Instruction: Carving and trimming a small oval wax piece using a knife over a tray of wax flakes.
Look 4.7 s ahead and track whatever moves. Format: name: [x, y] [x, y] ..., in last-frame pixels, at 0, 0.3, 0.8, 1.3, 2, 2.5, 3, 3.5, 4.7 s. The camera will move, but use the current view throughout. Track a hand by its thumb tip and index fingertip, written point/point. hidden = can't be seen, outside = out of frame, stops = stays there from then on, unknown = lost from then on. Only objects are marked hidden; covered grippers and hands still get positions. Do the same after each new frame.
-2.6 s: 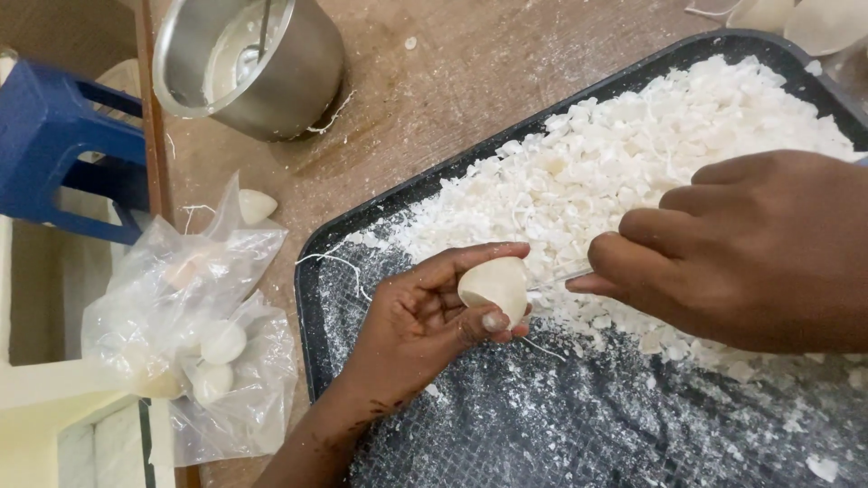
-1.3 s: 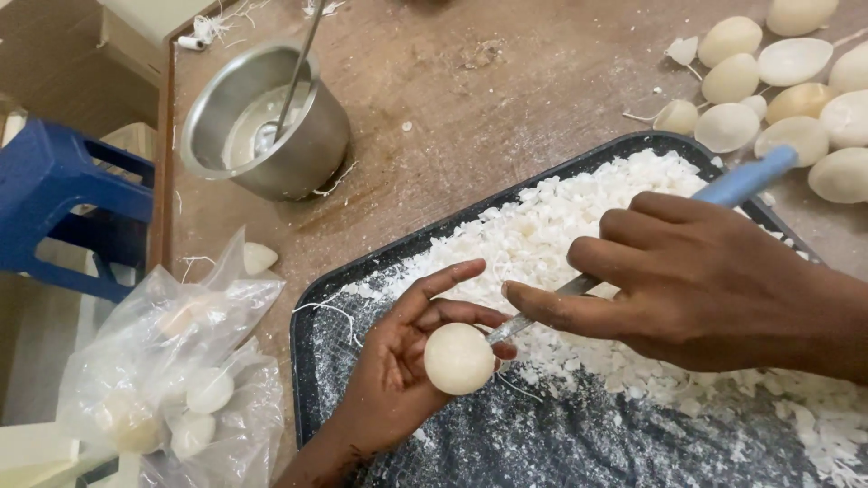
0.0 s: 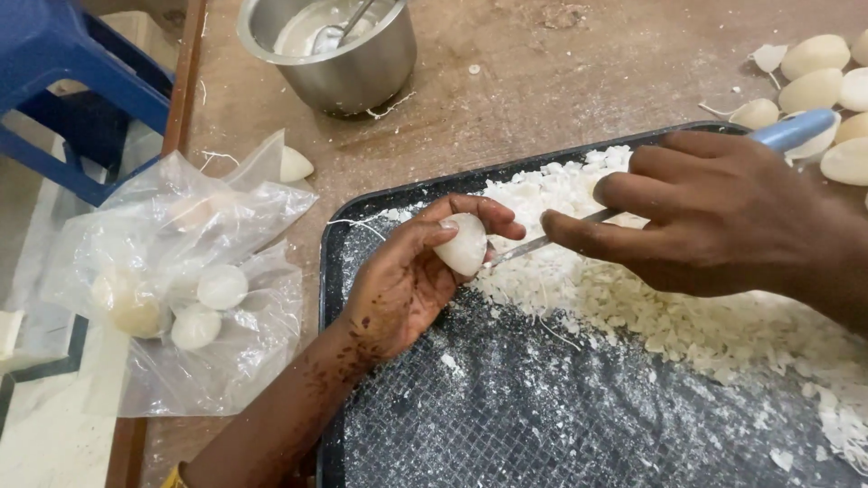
small oval wax shell: [462, 244] [466, 254] [473, 272] [476, 278] [479, 242] [498, 253] [497, 263] [520, 261] [511, 260]
knife with blue handle: [608, 214] [619, 213] [612, 239] [606, 268] [585, 217] [640, 211] [625, 247] [638, 266] [647, 251]
left hand: [453, 221]/[497, 214] [457, 229]/[508, 224] [486, 243]/[511, 237] [491, 236]/[526, 230] [460, 221]/[502, 187] [473, 218]/[537, 225] [517, 281]/[544, 228] [534, 310]/[529, 223] [512, 274]/[530, 224]
right hand: [608, 232]/[553, 224] [610, 247]/[555, 220] [606, 272]/[557, 242] [584, 296]/[568, 275] [629, 223]/[591, 215] [645, 215]/[658, 207] [635, 252]/[640, 250] [651, 264]/[681, 280] [673, 277]/[681, 246]

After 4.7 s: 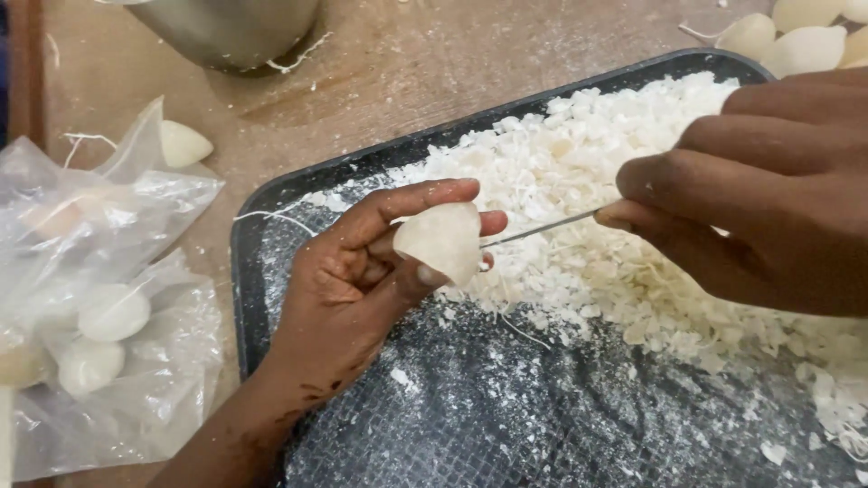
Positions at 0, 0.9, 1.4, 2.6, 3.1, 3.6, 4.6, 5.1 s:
small oval wax shell: [441, 241] [452, 252] [466, 257] [450, 258] [450, 243] [464, 295] [455, 268] [454, 273]
knife with blue handle: [604, 210] [579, 221] [596, 220] [582, 237] [597, 206] [588, 248] [574, 232] [582, 245]
left hand: [441, 262]/[463, 191] [458, 273]/[459, 217] [468, 278]/[479, 210] [486, 310]/[478, 200] [452, 254]/[492, 214] [485, 333]/[484, 249] [479, 313]/[491, 227] [492, 316]/[489, 228]
right hand: [633, 240]/[642, 201] [595, 240]/[604, 225] [614, 221]/[632, 228] [611, 238]/[632, 251] [608, 229]/[632, 197] [597, 260]/[617, 256] [599, 254]/[621, 233] [611, 246]/[650, 264]

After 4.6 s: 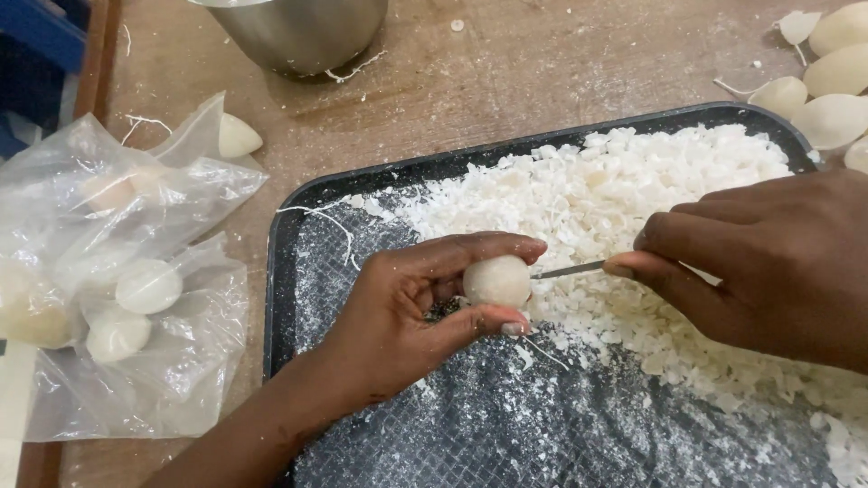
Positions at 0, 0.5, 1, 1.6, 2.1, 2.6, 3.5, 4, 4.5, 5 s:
small oval wax shell: [496, 282] [504, 284] [505, 268] [507, 262] [497, 253] [483, 243] [518, 297] [508, 272] [477, 251] [506, 276]
knife with blue handle: [602, 264] [607, 278] [628, 256] [612, 275] [608, 250] [638, 240] [602, 301] [602, 282] [638, 247] [610, 232]
left hand: [516, 326]/[534, 249] [535, 328]/[542, 247] [499, 272]/[514, 240] [509, 319]/[513, 213] [499, 273]/[500, 216] [463, 239]/[496, 202] [513, 306]/[533, 290] [488, 286]/[502, 249] [468, 262]/[472, 209] [499, 296]/[500, 252]
right hand: [625, 287]/[646, 270] [635, 281]/[671, 303] [621, 284]/[665, 258] [625, 284]/[661, 304] [616, 269]/[649, 268] [625, 275]/[669, 251] [618, 296]/[689, 330] [620, 282]/[680, 313] [642, 266]/[642, 222] [619, 271]/[574, 205]

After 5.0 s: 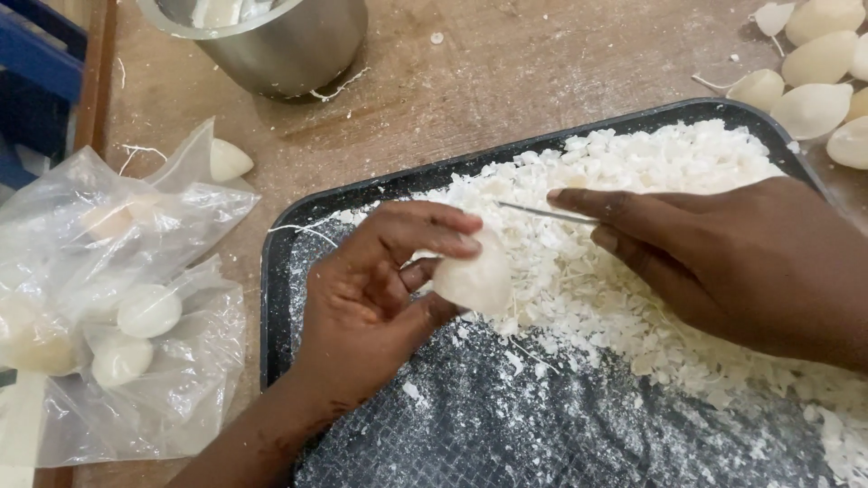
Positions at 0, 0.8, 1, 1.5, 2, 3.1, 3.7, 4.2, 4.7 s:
small oval wax shell: [475, 274] [452, 237] [440, 243] [424, 234] [419, 225] [444, 266] [438, 230] [455, 264] [448, 253]
knife with blue handle: [591, 222] [582, 265] [584, 277] [562, 247] [571, 248] [569, 289] [575, 243] [568, 288] [567, 290]
left hand: [470, 294]/[466, 251] [438, 268]/[428, 206] [426, 248]/[423, 213] [422, 251]/[431, 190] [405, 226]/[427, 181] [474, 298]/[468, 255] [414, 235]/[427, 183] [473, 304]/[464, 234] [469, 296]/[455, 209]
right hand: [602, 261]/[555, 197] [612, 304]/[565, 251] [625, 309]/[558, 250] [631, 279]/[553, 233] [599, 287]/[569, 233] [600, 318]/[580, 293] [587, 276]/[573, 234] [598, 321]/[569, 285] [582, 291]/[590, 317]

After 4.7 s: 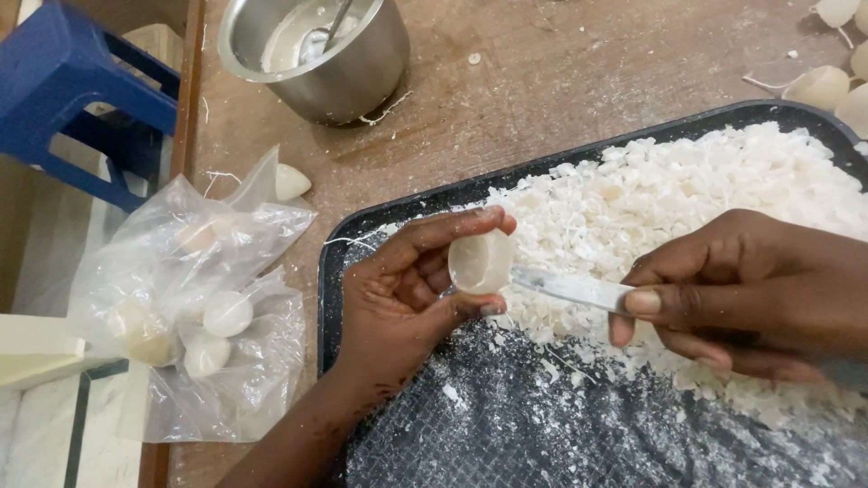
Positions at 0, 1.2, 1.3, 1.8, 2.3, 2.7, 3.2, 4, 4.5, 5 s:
small oval wax shell: [480, 262] [501, 337] [505, 348] [497, 318] [485, 349] [489, 344] [486, 365] [494, 329] [499, 363] [502, 302]
knife with blue handle: [616, 297] [628, 340] [631, 345] [628, 336] [608, 333] [606, 335] [608, 372] [606, 322] [604, 367] [616, 295]
left hand: [501, 304]/[487, 219] [516, 378]/[537, 292] [519, 382]/[539, 299] [529, 359]/[530, 254] [494, 297]/[518, 366] [488, 296]/[519, 344] [465, 345]/[519, 352] [528, 336]/[513, 345] [546, 425]/[517, 348] [485, 288]/[499, 272]
right hand: [632, 299]/[642, 326] [655, 355]/[650, 362] [658, 349]/[665, 377] [643, 335]/[654, 369] [675, 368]/[604, 322] [642, 363]/[617, 325] [634, 378]/[648, 398] [615, 354]/[610, 315] [626, 366]/[655, 394] [630, 329]/[619, 288]

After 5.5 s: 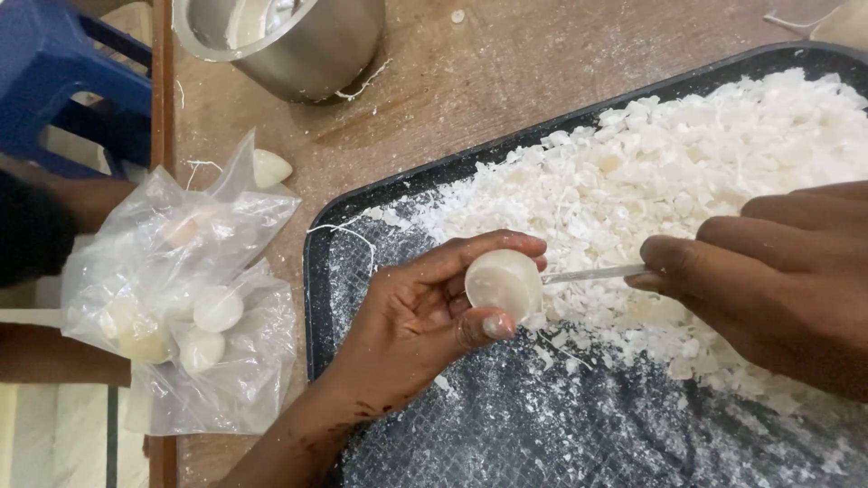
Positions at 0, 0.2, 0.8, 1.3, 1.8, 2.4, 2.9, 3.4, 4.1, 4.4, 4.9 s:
small oval wax shell: [503, 286] [509, 310] [510, 303] [505, 330] [516, 323] [515, 297] [506, 299] [507, 341] [460, 370] [461, 389] [388, 387]
knife with blue handle: [635, 270] [627, 298] [629, 292] [630, 298] [630, 291] [622, 295] [640, 277] [684, 272] [659, 382] [624, 400] [596, 359]
left hand: [514, 321]/[529, 248] [511, 332]/[540, 277] [519, 317]/[533, 276] [527, 382]/[554, 282] [537, 370]/[552, 286] [552, 342]/[541, 243] [489, 300]/[542, 312] [518, 332]/[548, 307] [470, 406]/[508, 347] [464, 434]/[505, 371] [368, 480]/[454, 342]
right hand: [663, 309]/[643, 261] [651, 319]/[655, 312] [656, 303]/[690, 323] [665, 343]/[652, 290] [658, 325]/[639, 281] [640, 303]/[661, 322] [694, 326]/[653, 267] [683, 283]/[624, 267] [612, 406]/[623, 379] [614, 402]/[628, 454] [598, 391]/[611, 357]

